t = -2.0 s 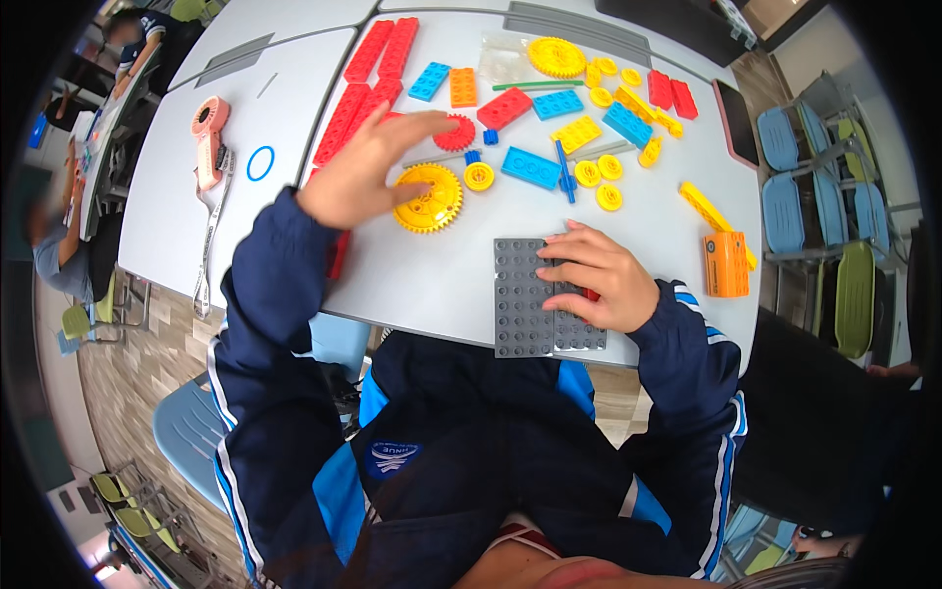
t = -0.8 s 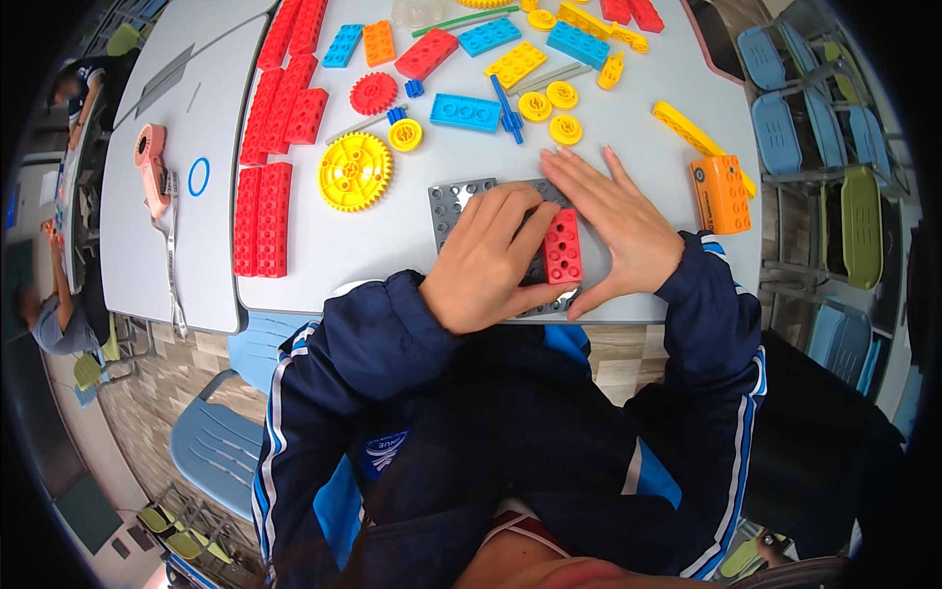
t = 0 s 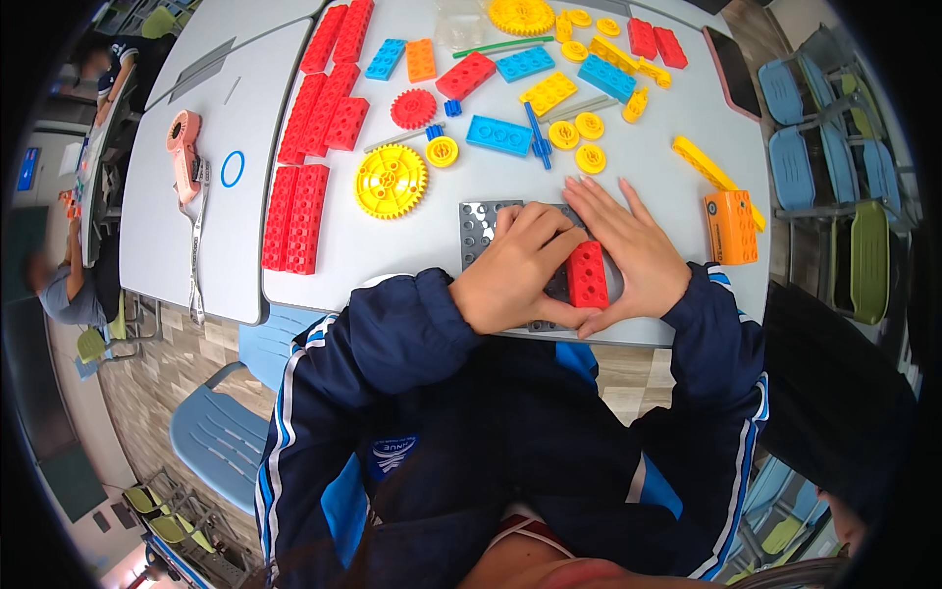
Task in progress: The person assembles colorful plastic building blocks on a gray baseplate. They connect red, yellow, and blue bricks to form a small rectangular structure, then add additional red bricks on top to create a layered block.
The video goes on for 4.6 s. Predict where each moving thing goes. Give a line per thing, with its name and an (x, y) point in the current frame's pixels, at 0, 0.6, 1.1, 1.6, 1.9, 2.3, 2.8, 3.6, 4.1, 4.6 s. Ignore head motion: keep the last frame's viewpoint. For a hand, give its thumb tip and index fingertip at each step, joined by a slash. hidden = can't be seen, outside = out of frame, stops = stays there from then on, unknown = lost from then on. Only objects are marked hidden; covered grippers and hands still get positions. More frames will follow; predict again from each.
short red brick: (587, 275) (357, 7) (389, 19) stops
gray baseplate: (483, 243) (483, 243) (483, 243) (483, 243) (483, 243) (483, 243) (490, 264) (487, 240) stops
gray baseplate: (564, 272) (557, 266) (557, 266) (557, 266) (557, 266) (556, 257) (552, 261) (555, 249) stops
left hand: (585, 320)/(586, 245) (357, 32)/outside (394, 39)/(383, 3) (447, 113)/(473, 64) (486, 149)/(511, 113) (476, 142)/(493, 100) (486, 330)/(491, 230) (423, 449)/(441, 457) outside outside

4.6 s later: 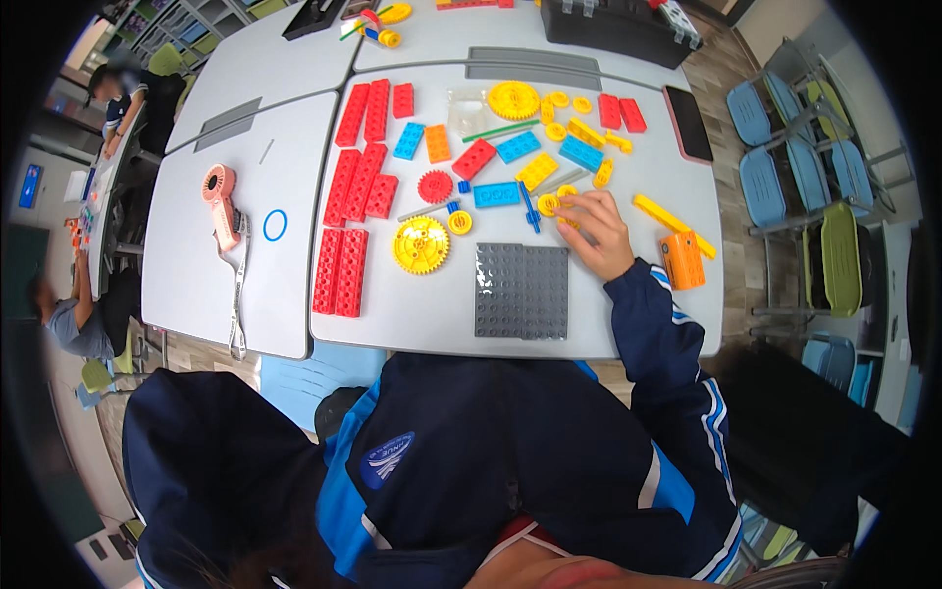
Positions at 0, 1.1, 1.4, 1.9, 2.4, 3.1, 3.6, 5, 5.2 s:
blue axle with small gear: (530, 208) (530, 208) (530, 208) (530, 208) (530, 208) (530, 208) (533, 213) (542, 188) (543, 192)
small yellow wheel: (548, 205) (548, 205) (548, 205) (548, 205) (548, 205) (548, 205) (551, 207) (567, 178) (569, 178)
left hand: (433, 564)/(457, 570) (460, 556)/(489, 551) (459, 552)/(490, 547) (440, 545)/(474, 540) (383, 511)/(421, 514) (520, 409)/(573, 375) (535, 220)/(535, 200) (511, 199)/(528, 193) (518, 204)/(534, 197)
right hand: (562, 228)/(559, 210) (568, 225)/(563, 212) (568, 224)/(563, 212) (565, 226)/(560, 213) (569, 223)/(564, 209) (566, 214)/(564, 197) (553, 203)/(551, 190) (576, 171)/(568, 162) (580, 170)/(569, 161)

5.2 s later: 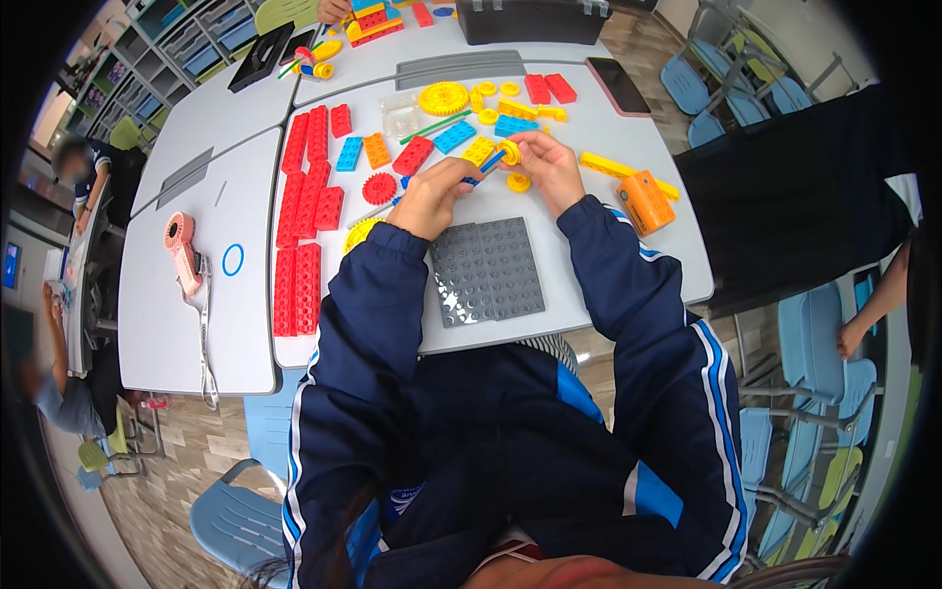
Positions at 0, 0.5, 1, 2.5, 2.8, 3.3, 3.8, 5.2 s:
small yellow wheel: (509, 152) (503, 155) (496, 171) (507, 177) (511, 172) (512, 174) (505, 165) (505, 175)
left hand: (464, 187)/(477, 175) (466, 193)/(480, 183) (443, 182)/(460, 167) (466, 174)/(463, 172) (465, 167)/(463, 170) (464, 166)/(462, 169) (457, 160)/(457, 165) (453, 159)/(453, 164)
right hand: (519, 143)/(507, 140) (511, 148)/(503, 146) (499, 174)/(499, 165) (525, 174)/(498, 163) (524, 160)/(503, 160) (519, 159)/(504, 161) (521, 165)/(501, 149) (517, 174)/(496, 161)

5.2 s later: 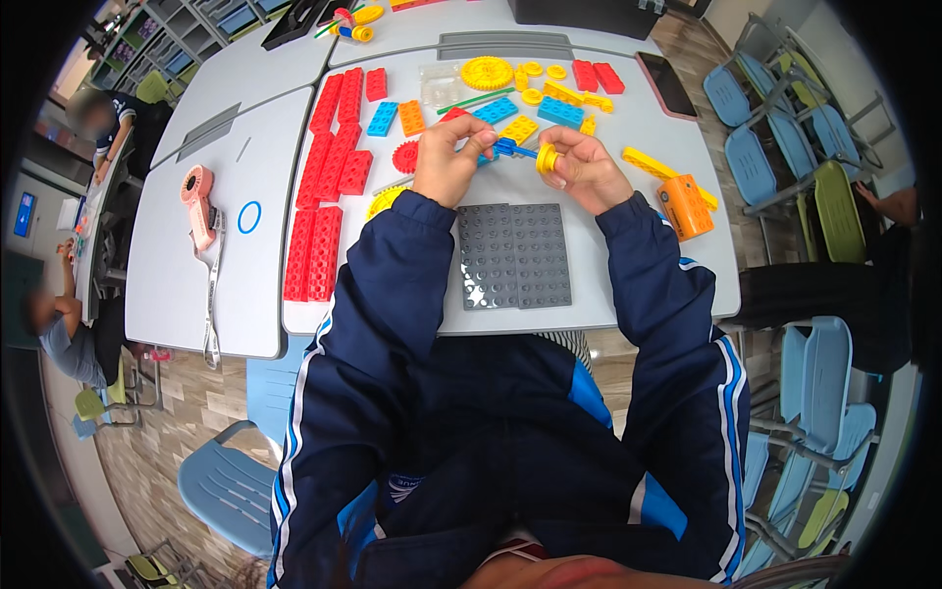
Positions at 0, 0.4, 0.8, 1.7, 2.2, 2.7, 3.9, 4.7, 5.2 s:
blue axle with small gear: (509, 147) (508, 153) (507, 158) (518, 161) (521, 167) (531, 172) (499, 140) (512, 146) (513, 151)
small yellow wheel: (546, 158) (543, 168) (536, 182) (564, 164) (566, 166) (569, 172) (576, 150) (551, 148) (544, 154)
left hand: (492, 135)/(490, 140) (490, 138)/(491, 143) (492, 136)/(488, 142) (525, 172)/(522, 150) (528, 175)/(517, 172) (535, 179)/(522, 174) (490, 151)/(486, 135) (506, 161)/(500, 140) (509, 162)/(502, 142)
right hand: (559, 158)/(537, 142) (555, 150)/(528, 156) (538, 162)/(522, 160) (527, 163)/(530, 163) (523, 164)/(531, 167) (537, 154)/(539, 156) (555, 132)/(560, 129) (564, 168)/(533, 106) (564, 177)/(527, 106)

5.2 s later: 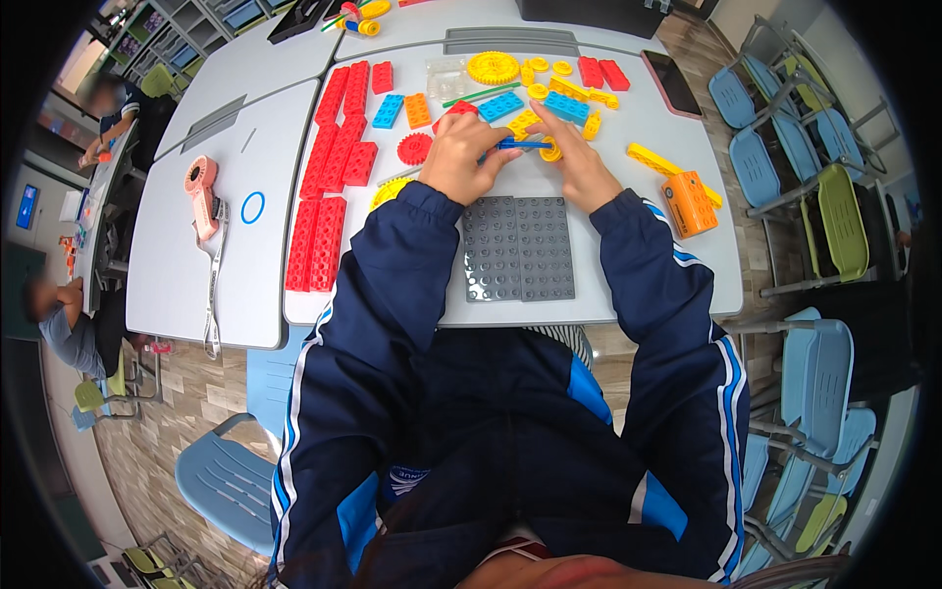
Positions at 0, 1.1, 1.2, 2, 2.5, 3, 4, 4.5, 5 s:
blue axle with small gear: (520, 144) (525, 155) (525, 157) (524, 168) (525, 165) (499, 129) (521, 147) stops
small yellow wheel: (551, 149) (551, 158) (548, 160) (544, 165) (541, 168) (528, 126) (552, 153) (550, 137) (547, 139)
left hand: (516, 156)/(509, 136) (512, 166)/(519, 150) (513, 167)/(523, 150) (519, 176)/(529, 157) (522, 173)/(527, 157) (498, 136)/(499, 123) (515, 157)/(515, 139) (516, 153)/(509, 137) (512, 154)/(506, 141)
right hand: (569, 172)/(534, 100) (564, 182)/(528, 107) (561, 184)/(527, 109) (558, 192)/(513, 119) (554, 184)/(521, 111) (554, 139)/(542, 116) (559, 143)/(541, 139) (559, 132)/(537, 124) (543, 147)/(538, 129)

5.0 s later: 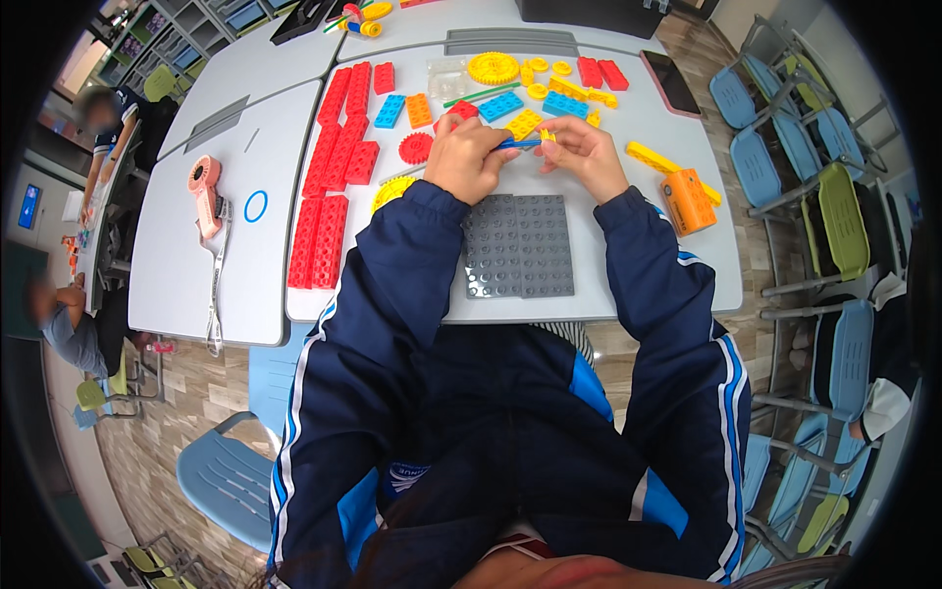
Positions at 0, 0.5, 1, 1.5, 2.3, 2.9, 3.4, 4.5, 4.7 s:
blue axle with small gear: (517, 144) (519, 150) (509, 163) stops
long yellow beam with holes: (674, 171) (674, 171) (674, 171) (670, 166) (618, 143) (535, 134) (503, 85) (468, 54) (471, 54)
left hand: (512, 153)/(505, 140) (510, 158)/(507, 143) (496, 172)/(505, 148) (495, 174)/(506, 150) (505, 172)/(507, 147) (496, 132)/(491, 125) (446, 101)/(451, 105) (418, 89)/(430, 95) (420, 89)/(432, 94)
right hand: (542, 146)/(538, 128) (566, 141)/(558, 118) (555, 153)/(545, 129) (597, 151)/(600, 107) (595, 142)/(595, 126) (561, 139)/(568, 116) (595, 125)/(601, 106) (555, 142)/(550, 134) (561, 143)/(553, 137)

